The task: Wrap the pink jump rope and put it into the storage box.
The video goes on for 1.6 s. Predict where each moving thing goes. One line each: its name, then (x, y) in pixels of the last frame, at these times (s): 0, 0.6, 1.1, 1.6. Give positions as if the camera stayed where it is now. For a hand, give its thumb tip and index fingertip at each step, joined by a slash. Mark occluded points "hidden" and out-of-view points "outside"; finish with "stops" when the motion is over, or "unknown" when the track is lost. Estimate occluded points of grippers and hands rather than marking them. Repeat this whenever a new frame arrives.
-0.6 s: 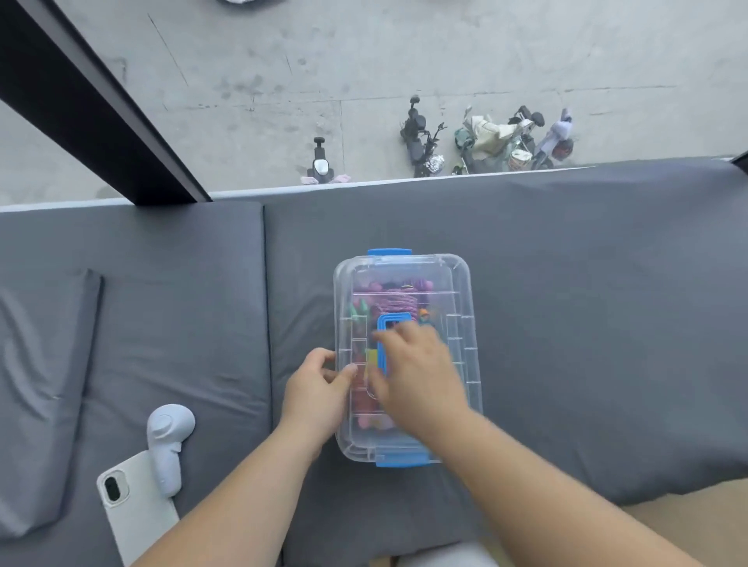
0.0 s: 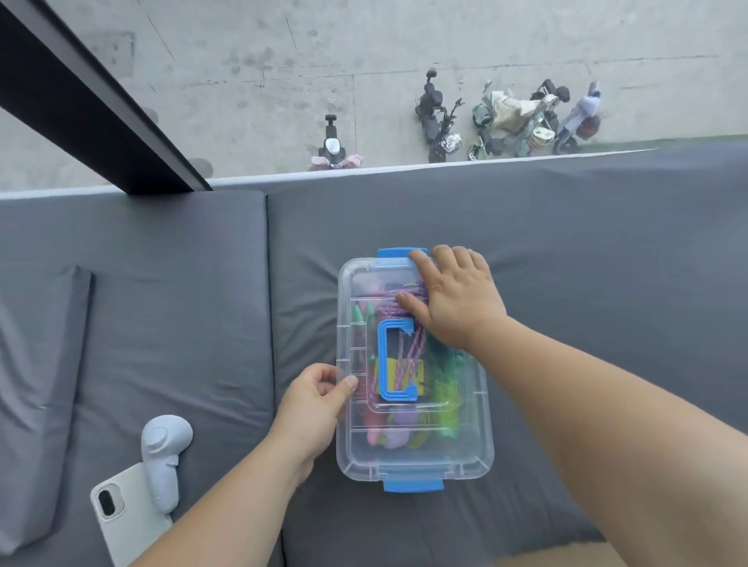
clear storage box with blue handle and latches: (414, 368) (392, 392) (408, 396) (403, 390)
left hand: (354, 374)/(349, 378) (367, 320)/(340, 301) (336, 389)/(314, 375) (327, 374)/(307, 379)
right hand: (403, 291)/(418, 255) (488, 377)/(494, 382) (501, 384)/(537, 379) (483, 386)/(502, 381)

